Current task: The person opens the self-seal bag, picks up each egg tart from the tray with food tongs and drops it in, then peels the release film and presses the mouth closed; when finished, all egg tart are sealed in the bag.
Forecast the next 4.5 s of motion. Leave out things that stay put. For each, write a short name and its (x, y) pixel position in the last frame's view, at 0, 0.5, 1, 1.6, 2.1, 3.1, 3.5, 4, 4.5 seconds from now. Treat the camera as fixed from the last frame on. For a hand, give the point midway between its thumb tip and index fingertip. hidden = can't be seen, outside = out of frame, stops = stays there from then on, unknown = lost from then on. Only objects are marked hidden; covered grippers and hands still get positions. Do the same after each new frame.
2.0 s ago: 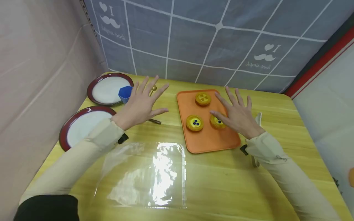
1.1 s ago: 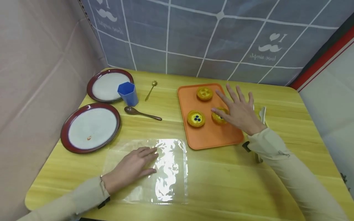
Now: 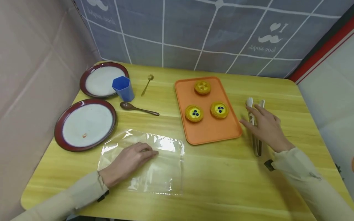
white paw-shaped food tongs: (256, 126) (256, 126) (256, 126) (265, 126) (259, 129) (251, 130) (244, 135) (215, 165) (217, 166)
blueberry egg tart: (220, 110) (220, 110) (220, 110) (220, 110) (220, 110) (220, 109) (209, 114) (177, 152) (181, 152)
left hand: (152, 157) (157, 159) (160, 165) (153, 155) stops
right hand: (244, 114) (248, 118) (254, 124) (264, 135) (261, 131) (253, 134) (249, 140) (223, 167) (225, 166)

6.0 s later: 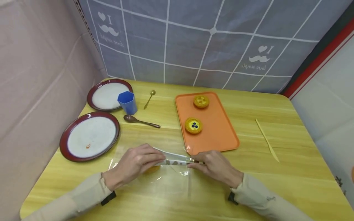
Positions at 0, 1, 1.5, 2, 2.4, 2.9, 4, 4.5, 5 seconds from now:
white paw-shaped food tongs: (178, 160) (174, 158) (179, 159) (216, 159) (231, 135) (222, 129) (224, 131) (234, 130) (239, 143)
blueberry egg tart: (194, 126) (194, 126) (194, 126) (194, 126) (194, 126) (194, 126) (194, 126) (203, 122) (203, 135)
right hand: (190, 167) (181, 163) (186, 165) (224, 163) (241, 142) (230, 135) (229, 139) (242, 142) (249, 157)

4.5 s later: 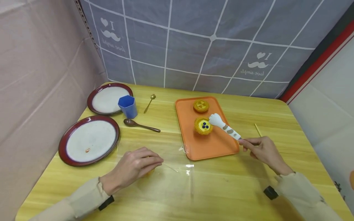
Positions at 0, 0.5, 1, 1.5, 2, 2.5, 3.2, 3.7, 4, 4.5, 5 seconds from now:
white paw-shaped food tongs: (234, 134) (239, 147) (229, 159) (226, 165) (209, 170) (197, 171) (188, 167) (185, 167) (205, 167) (233, 145) (233, 121)
blueberry egg tart: (204, 126) (204, 138) (192, 155) (190, 162) (174, 172) (163, 177) (157, 176) stops
right hand: (242, 145) (250, 160) (240, 169) (236, 175) (219, 180) (206, 180) (198, 175) (196, 177) (215, 173) (243, 153) (240, 128)

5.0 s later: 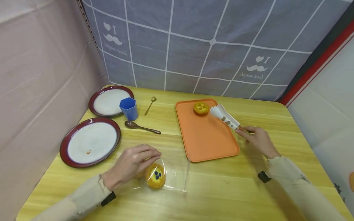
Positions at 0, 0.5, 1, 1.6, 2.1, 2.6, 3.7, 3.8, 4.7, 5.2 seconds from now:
white paw-shaped food tongs: (232, 123) (222, 114) (221, 114) (231, 118) (250, 133) (244, 155) (207, 170) (205, 169) (195, 163) (201, 167)
egg tart with yellow fruit pieces: (201, 109) (201, 109) (200, 107) (208, 110) (222, 119) (211, 140) (174, 166) (172, 165) (165, 160) (169, 163)
right hand: (239, 130) (228, 122) (227, 122) (237, 126) (259, 145) (255, 168) (217, 179) (215, 178) (204, 173) (210, 177)

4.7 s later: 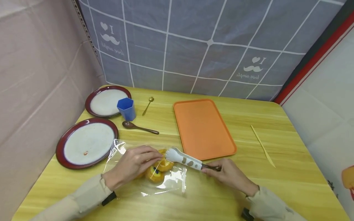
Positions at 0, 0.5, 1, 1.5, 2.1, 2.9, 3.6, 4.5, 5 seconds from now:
white paw-shaped food tongs: (194, 163) (199, 166) (214, 161) (247, 147) (257, 154) (253, 159) stops
right hand: (202, 172) (209, 177) (224, 171) (256, 160) (264, 165) (258, 174) (197, 185) (181, 192) (170, 191)

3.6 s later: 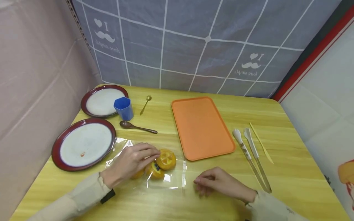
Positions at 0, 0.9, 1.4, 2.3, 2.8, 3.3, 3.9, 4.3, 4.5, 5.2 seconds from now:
clear plastic self-seal bag: (145, 165) (145, 164) (144, 165) (144, 165) (144, 169) (145, 169) (145, 169) (144, 169) (149, 167) (185, 138)
blueberry egg tart: (137, 173) (137, 173) (137, 173) (137, 173) (137, 173) (137, 173) (137, 173) (137, 173) (144, 171) (181, 155)
blueberry egg tart: (155, 170) (155, 170) (155, 170) (155, 170) (155, 170) (155, 170) (155, 170) (155, 170) (163, 166) (189, 137)
egg tart with yellow fruit pieces: (166, 159) (166, 159) (166, 159) (166, 159) (166, 159) (166, 159) (166, 159) (166, 159) (167, 151) (171, 137)
left hand: (157, 158) (157, 158) (156, 158) (159, 154) (181, 133) (176, 141) (180, 148) (178, 146) (173, 136) (159, 113)
right hand: (197, 184) (181, 192) (170, 191) (171, 190) (172, 192) (172, 193) (172, 193) (174, 190) (182, 179) (219, 128)

